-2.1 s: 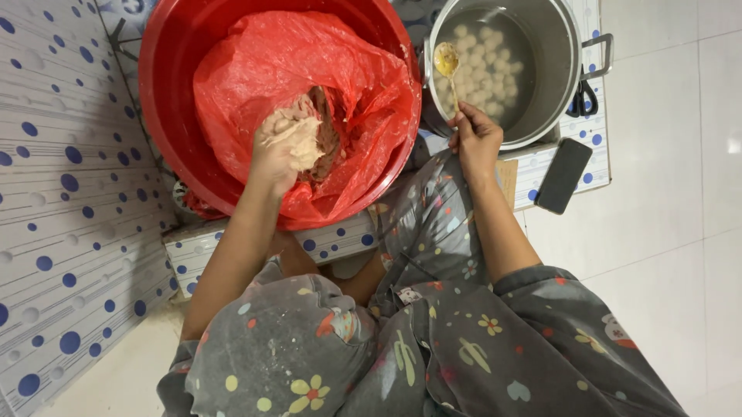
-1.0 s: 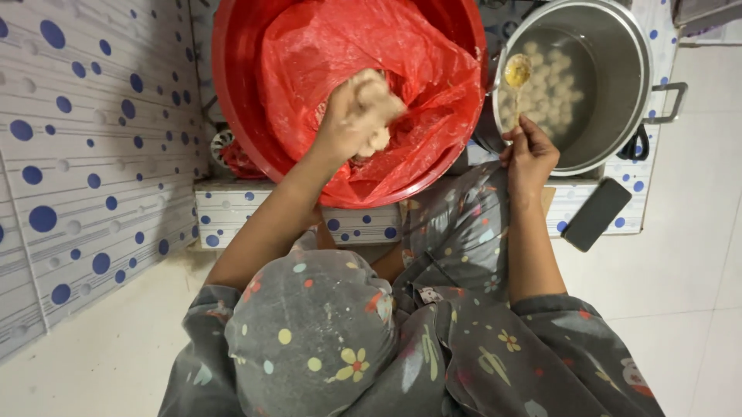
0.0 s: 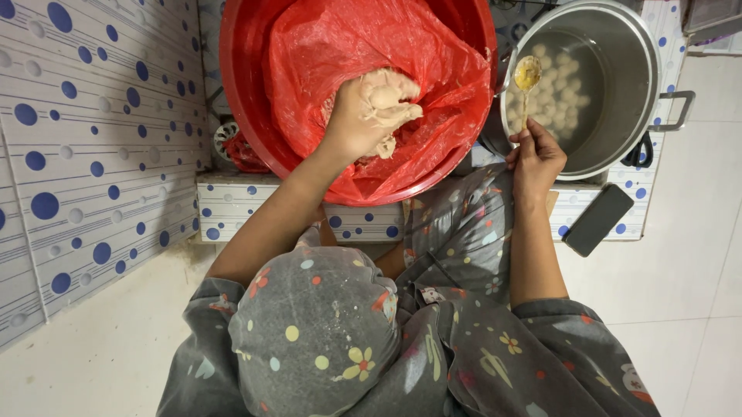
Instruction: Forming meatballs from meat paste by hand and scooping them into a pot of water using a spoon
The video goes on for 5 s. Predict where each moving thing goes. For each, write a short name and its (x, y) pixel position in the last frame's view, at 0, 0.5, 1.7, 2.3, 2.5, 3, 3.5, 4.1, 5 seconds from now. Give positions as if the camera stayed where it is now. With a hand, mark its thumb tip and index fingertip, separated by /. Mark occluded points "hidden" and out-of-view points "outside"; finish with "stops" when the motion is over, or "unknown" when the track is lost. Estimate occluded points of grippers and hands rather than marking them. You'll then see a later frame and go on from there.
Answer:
gold spoon: (526, 88) (545, 79) (444, 135) (555, 105) (540, 93) (519, 93) stops
handful of meat paste: (386, 107) (385, 106) (396, 116) (360, 111) (351, 110) (387, 131) (380, 130) (383, 120) (385, 115)
left hand: (419, 115)/(414, 93) (415, 98)/(396, 114) (409, 122)/(403, 126) (370, 151)/(380, 121) (356, 135)/(354, 129) (401, 107)/(377, 138) (405, 123)/(388, 113) (410, 105)/(403, 109) (412, 115)/(398, 98)
right hand: (525, 129)/(525, 119) (542, 128)/(542, 116) (470, 167)/(462, 155) (555, 138)/(555, 131) (540, 139)/(540, 129) (516, 137)/(519, 125) stops

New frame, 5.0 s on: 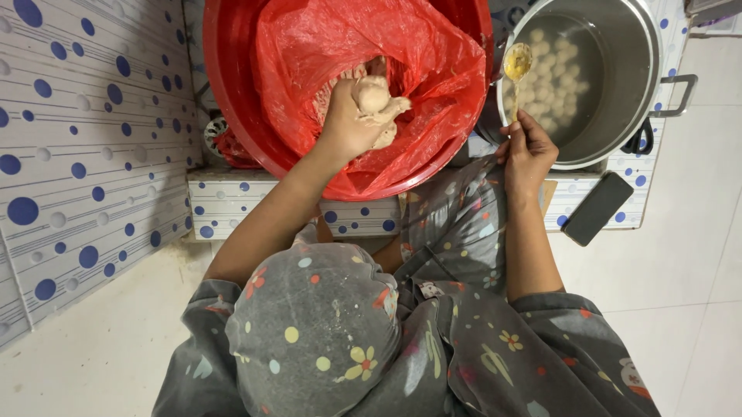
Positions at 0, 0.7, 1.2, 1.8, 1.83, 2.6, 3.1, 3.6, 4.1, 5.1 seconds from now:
gold spoon: (517, 78) (519, 77) (481, 71) (407, 115) (407, 116) (544, 99) (428, 130) (409, 147) (429, 132) (435, 128)
handful of meat paste: (376, 108) (375, 105) (384, 102) (373, 114) (373, 116) (377, 112) (388, 123) (382, 114) (375, 102) (374, 109)
pale meatball: hidden hidden hidden (390, 105) (389, 108) (532, 100) hidden hidden hidden hidden
left hand: (403, 107)/(388, 90) (408, 106)/(395, 100) (421, 114)/(409, 91) (399, 108)/(398, 114) (397, 110)/(395, 115) (392, 116)/(381, 120) (412, 79)/(399, 91) (410, 110)/(406, 105) (405, 102)/(390, 101) (407, 112)/(403, 100)
right hand: (516, 121)/(517, 111) (518, 122)/(519, 110) (507, 135)/(497, 113) (433, 161)/(423, 142) (432, 161)/(423, 144) (549, 130)/(547, 121) (459, 166)/(449, 150) (440, 172)/(429, 159) (459, 165)/(449, 152) (462, 159)/(451, 148)

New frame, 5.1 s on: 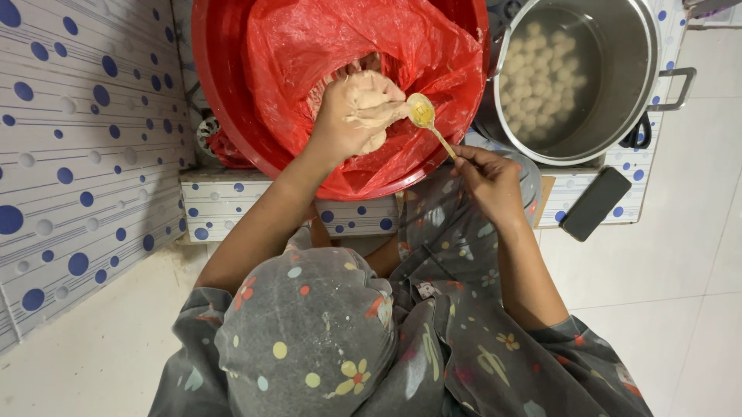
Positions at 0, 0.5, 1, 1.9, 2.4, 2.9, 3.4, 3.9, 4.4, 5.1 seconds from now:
gold spoon: (431, 126) (433, 125) (435, 123) (403, 103) (433, 126) (534, 94) (418, 137) (405, 149) (475, 105) (476, 99)
pale meatball: hidden hidden hidden (375, 99) (420, 109) hidden hidden hidden hidden hidden
left hand: (403, 111)/(399, 98) (397, 90)/(388, 108) (399, 114)/(385, 99) (405, 111)/(401, 104) (382, 124)/(377, 122) (383, 118)/(371, 121) (386, 85)/(387, 82) (401, 113)/(395, 102) (405, 110)/(382, 100) (397, 111)/(382, 116)
right hand: (459, 158)/(448, 146) (461, 158)/(451, 147) (462, 157)/(454, 145) (452, 157)/(435, 127) (469, 164)/(459, 151) (543, 120)/(540, 113) (453, 172)/(442, 156) (439, 174)/(430, 166) (483, 149)/(482, 135) (481, 142)/(478, 129)

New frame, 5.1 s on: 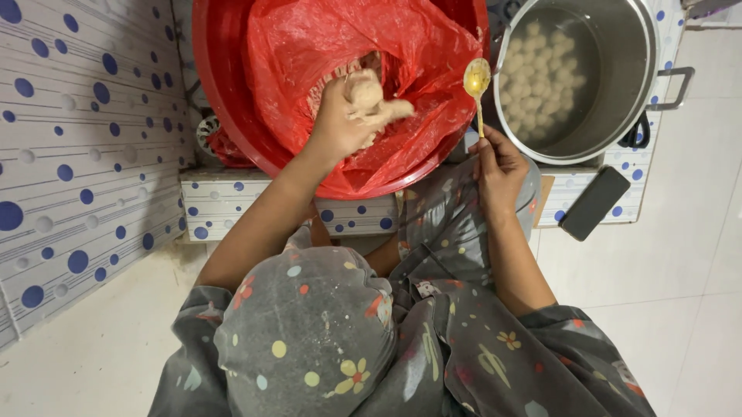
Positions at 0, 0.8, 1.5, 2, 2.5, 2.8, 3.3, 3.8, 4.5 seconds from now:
gold spoon: (478, 95) (476, 94) (478, 95) (422, 99) (400, 121) (454, 121) (533, 90) (411, 147) (440, 125)
handful of meat paste: (363, 101) (365, 100) (363, 100) (378, 115) (368, 119) (373, 115) (370, 111) (374, 111) (362, 107)
pale meatball: hidden hidden hidden (381, 106) (383, 113) (439, 98) hidden hidden hidden
left hand: (400, 106)/(384, 111) (396, 93)/(381, 104) (378, 85)/(376, 109) (408, 114)/(401, 112) (387, 119)/(384, 125) (386, 120)/(379, 119) (383, 116)/(372, 119) (387, 77)/(393, 82) (396, 112)/(381, 111)
right hand: (483, 139)/(480, 125) (483, 137)/(480, 124) (487, 140)/(485, 127) (470, 155)/(456, 128) (427, 162)/(418, 150) (478, 159)/(475, 147) (542, 121)/(539, 112) (450, 179)/(436, 165) (469, 159)/(460, 148)

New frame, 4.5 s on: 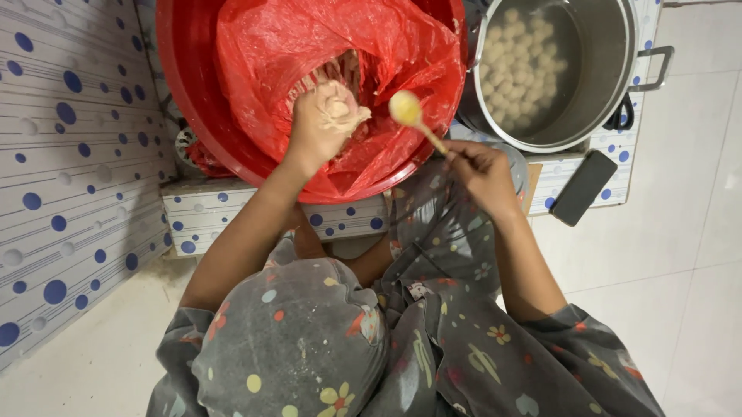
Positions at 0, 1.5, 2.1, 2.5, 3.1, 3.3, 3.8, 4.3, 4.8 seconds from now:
gold spoon: (417, 123) (448, 85) (399, 99) (370, 112) (457, 100) (515, 85) (538, 51) (379, 160) (415, 106)
handful of meat paste: (336, 110) (334, 122) (339, 112) (338, 120) (335, 119) (333, 120) (332, 119) (345, 125) (320, 115)
pale meatball: hidden hidden hidden (336, 105) (443, 77) (506, 66) hidden hidden hidden
left hand: (371, 113)/(356, 113) (373, 129)/(357, 124) (378, 129)/(367, 98) (378, 120)/(370, 109) (352, 122)/(343, 120) (349, 120)/(337, 121) (360, 114)/(333, 123) (377, 124)/(373, 112) (331, 97)/(329, 95)
right hand: (449, 155)/(440, 145) (458, 131)/(457, 117) (430, 155)/(424, 138) (411, 163)/(399, 144) (477, 146)/(472, 140) (524, 117)/(524, 109) (545, 102)/(540, 87) (409, 177)/(398, 171) (437, 150)/(431, 138)

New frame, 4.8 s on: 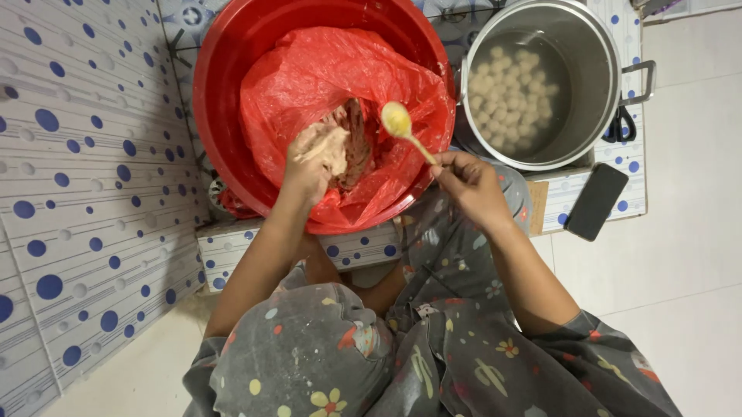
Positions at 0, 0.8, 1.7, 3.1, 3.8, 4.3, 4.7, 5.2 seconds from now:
gold spoon: (408, 134) (395, 134) (402, 133) (401, 158) (515, 81) (368, 183) (352, 183) (368, 157)
handful of meat paste: (326, 151) (340, 157) (338, 158) (355, 155) (342, 152) (335, 166) (319, 149) (323, 163)
pale meatball: hidden hidden (334, 151) (380, 144) hidden hidden hidden hidden
left hand: (334, 134)/(332, 132) (382, 161)/(370, 153) (366, 160)/(357, 156) (369, 158)/(363, 154) (376, 151)/(345, 162) (343, 133)/(330, 138) (337, 137)/(324, 137) (304, 130)/(320, 151)
right hand: (432, 170)/(426, 161) (417, 172)/(418, 161) (421, 174)/(422, 165) (433, 184)/(424, 178) (526, 126)/(522, 118) (397, 209)/(388, 203) (375, 215)/(366, 204) (402, 202)/(390, 185)

